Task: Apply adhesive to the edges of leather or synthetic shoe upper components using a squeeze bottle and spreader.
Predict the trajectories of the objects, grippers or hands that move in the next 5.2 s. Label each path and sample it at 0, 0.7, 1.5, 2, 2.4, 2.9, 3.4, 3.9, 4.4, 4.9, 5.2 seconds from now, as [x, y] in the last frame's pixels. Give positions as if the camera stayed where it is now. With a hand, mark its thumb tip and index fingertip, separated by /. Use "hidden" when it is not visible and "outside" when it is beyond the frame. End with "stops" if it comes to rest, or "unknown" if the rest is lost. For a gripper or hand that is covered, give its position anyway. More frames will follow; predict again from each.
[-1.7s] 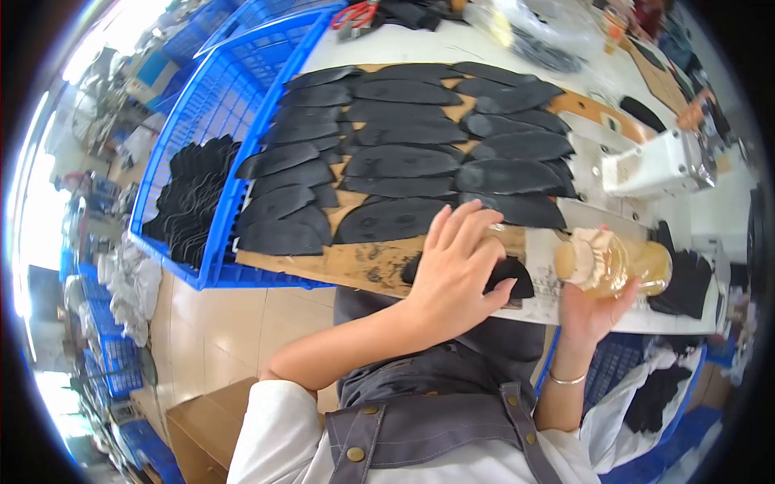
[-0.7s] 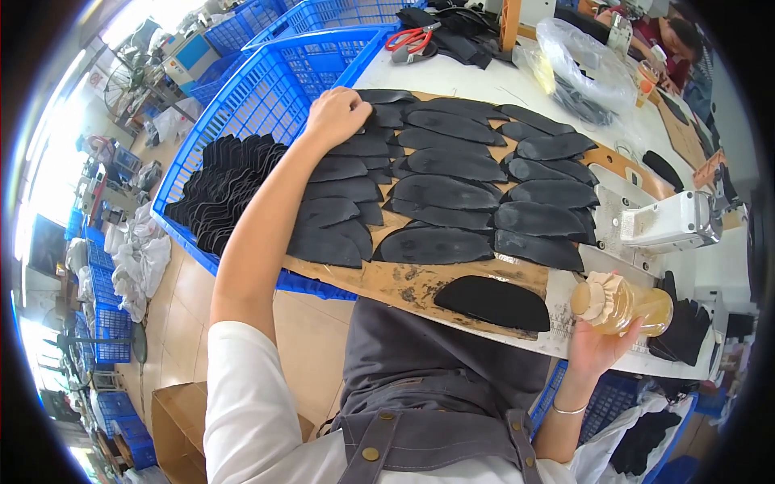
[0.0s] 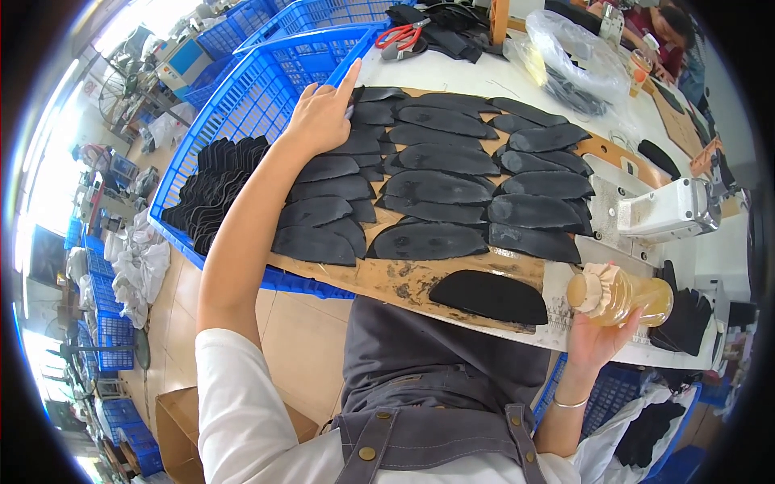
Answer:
bottle of yellow glue: [622, 298] [626, 298] [571, 273] [578, 295] [640, 305] [632, 301] [623, 300] [622, 298] [623, 297] stops
black leather shoe piece: [489, 296] [489, 296] [489, 296] [489, 296] [489, 296] [489, 296] [489, 296] [518, 306] [502, 299] [283, 126] [342, 139]
left hand: [340, 118]/[355, 62] [429, 305]/[437, 289] [429, 311]/[432, 295] [428, 313]/[430, 296] [425, 316]/[422, 297] [506, 327]/[533, 274] [501, 329]/[526, 296] [512, 323]/[541, 286] [504, 305]/[501, 299] [281, 115]/[265, 119] [352, 142]/[340, 132]
right hand: [639, 310]/[627, 272] [634, 320]/[627, 261] [494, 301]/[501, 258] [477, 325]/[510, 257] [576, 330]/[606, 289] [651, 316]/[639, 273] [644, 310]/[628, 271] stops

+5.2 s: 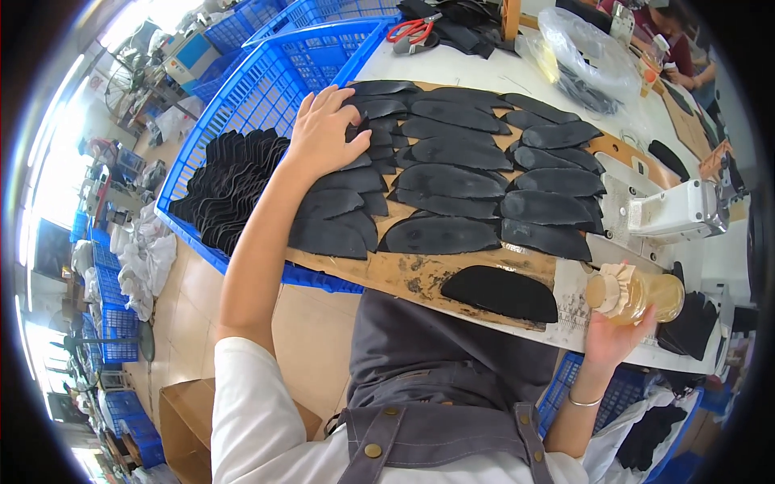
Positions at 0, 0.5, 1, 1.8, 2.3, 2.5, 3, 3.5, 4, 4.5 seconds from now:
bottle of yellow glue: [636, 294] [634, 294] [638, 299] [554, 254] [619, 285] [658, 301] [609, 312] [651, 302] [630, 291] [630, 291]
left hand: [363, 134]/[351, 123] [348, 129]/[335, 113] [397, 199]/[409, 169] [443, 304]/[439, 288] [442, 304]/[440, 289] [443, 304]/[442, 289] [440, 304]/[440, 289] [488, 319]/[504, 285] [518, 318]/[526, 293] [519, 313]/[520, 296]
right hand: [653, 303]/[636, 269] [653, 306]/[637, 269] [654, 311]/[639, 274] [463, 303]/[470, 242] [547, 321]/[562, 276] [581, 327]/[614, 291] [527, 327]/[551, 273] [668, 327]/[663, 276] [653, 306]/[643, 269] unknown

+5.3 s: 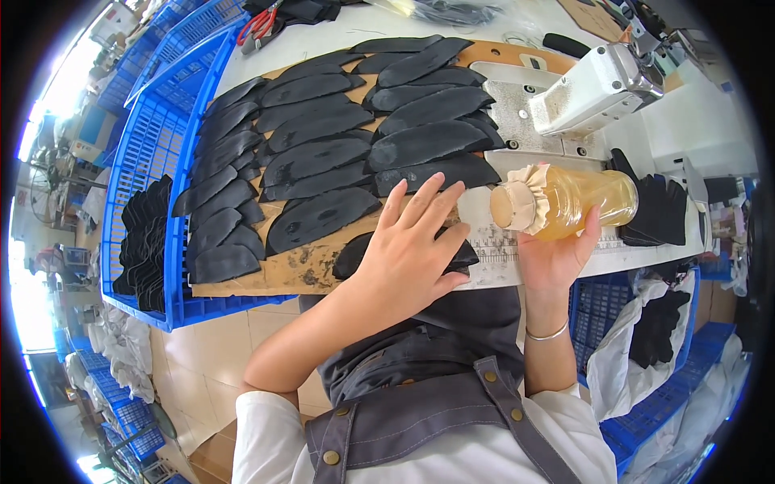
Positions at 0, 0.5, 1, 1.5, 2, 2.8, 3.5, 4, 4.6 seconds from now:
black leather shoe piece: [424, 252] [423, 251] [406, 241] [151, 211] [228, 195] stops
left hand: [460, 273]/[463, 230] [465, 273]/[459, 250] [407, 239]/[389, 236] [156, 201]/[146, 208] [223, 211]/[207, 185] [227, 203]/[227, 194] [226, 202]/[229, 193] [230, 201]/[228, 198] [213, 203]/[221, 166]

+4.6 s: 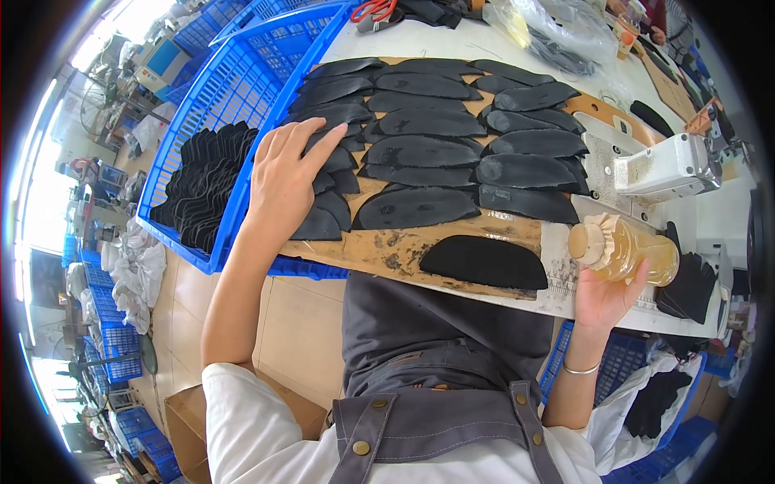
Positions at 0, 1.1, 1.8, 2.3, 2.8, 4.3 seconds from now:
bottle of yellow glue: [624, 250] [626, 250] [588, 240] [541, 222] [571, 228] [648, 272]
left hand: [309, 160]/[333, 127] [407, 287]/[398, 301] [381, 318]/[372, 315] [410, 286]/[423, 269] [409, 284]/[424, 268] [498, 301]/[517, 253]
right hand: [646, 263]/[633, 229] [649, 264]/[633, 228] [588, 276]/[587, 186] [462, 274]/[496, 189] [492, 268]/[489, 218] [672, 296]/[660, 242]

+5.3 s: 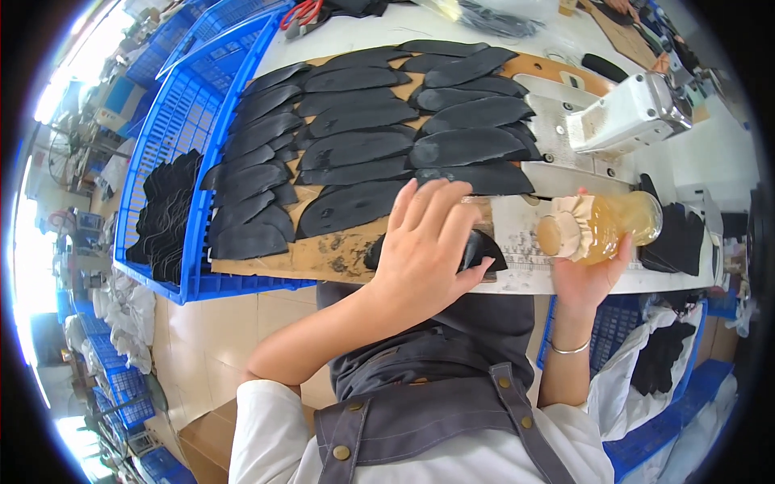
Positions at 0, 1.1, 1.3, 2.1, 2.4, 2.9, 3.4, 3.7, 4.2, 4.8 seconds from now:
bottle of yellow glue: [601, 225] [599, 222] [599, 221] [598, 222] [599, 221] [568, 238] [564, 228] [564, 233] [563, 225] [578, 229]
black leather shoe piece: [466, 252] [362, 241] [451, 227] [477, 237] [423, 236] [401, 242] [387, 234] [369, 237] [204, 258] [167, 244]
left hand: [476, 262]/[469, 241] [353, 256]/[319, 247] [458, 227]/[424, 226] [495, 221]/[479, 227] [394, 221]/[386, 228] [343, 237]/[330, 244] [319, 230]/[308, 239] [304, 235]/[293, 243] [147, 273]/[144, 281] [123, 240]/[125, 244]
right hand: [628, 234]/[599, 192] [628, 230]/[604, 191] [627, 231]/[601, 190] [628, 233]/[601, 190] [628, 231]/[601, 189] [610, 250]/[567, 199] [602, 239]/[559, 192] [599, 246]/[563, 201] [591, 237]/[559, 196] [604, 239]/[571, 195]

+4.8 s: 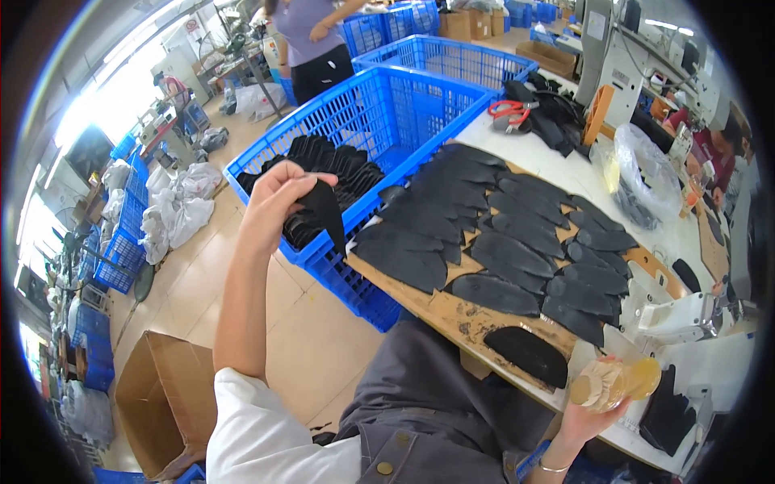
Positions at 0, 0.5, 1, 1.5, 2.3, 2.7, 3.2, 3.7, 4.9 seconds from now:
bottle of yellow glue: [615, 384] [617, 383] [617, 382] [616, 382] [626, 377] [586, 319] [582, 323] [635, 369] [652, 396]
black leather shoe piece: [325, 211] [348, 183] [403, 256] [405, 257] [401, 248] stops
left hand: [310, 178]/[306, 182] [333, 153]/[320, 157] [421, 252]/[419, 240] [415, 262]/[420, 253] [471, 346]/[486, 337] [474, 348]/[482, 340] [469, 350]/[483, 340] [467, 347]/[481, 340] [471, 349]/[473, 344]
right hand: [627, 397]/[622, 359] [628, 397]/[625, 361] [629, 396]/[626, 359] [630, 397]/[625, 359] [623, 394]/[632, 347] [514, 350]/[554, 299] [505, 354]/[530, 308] [576, 388]/[606, 355] [653, 412]/[661, 368]

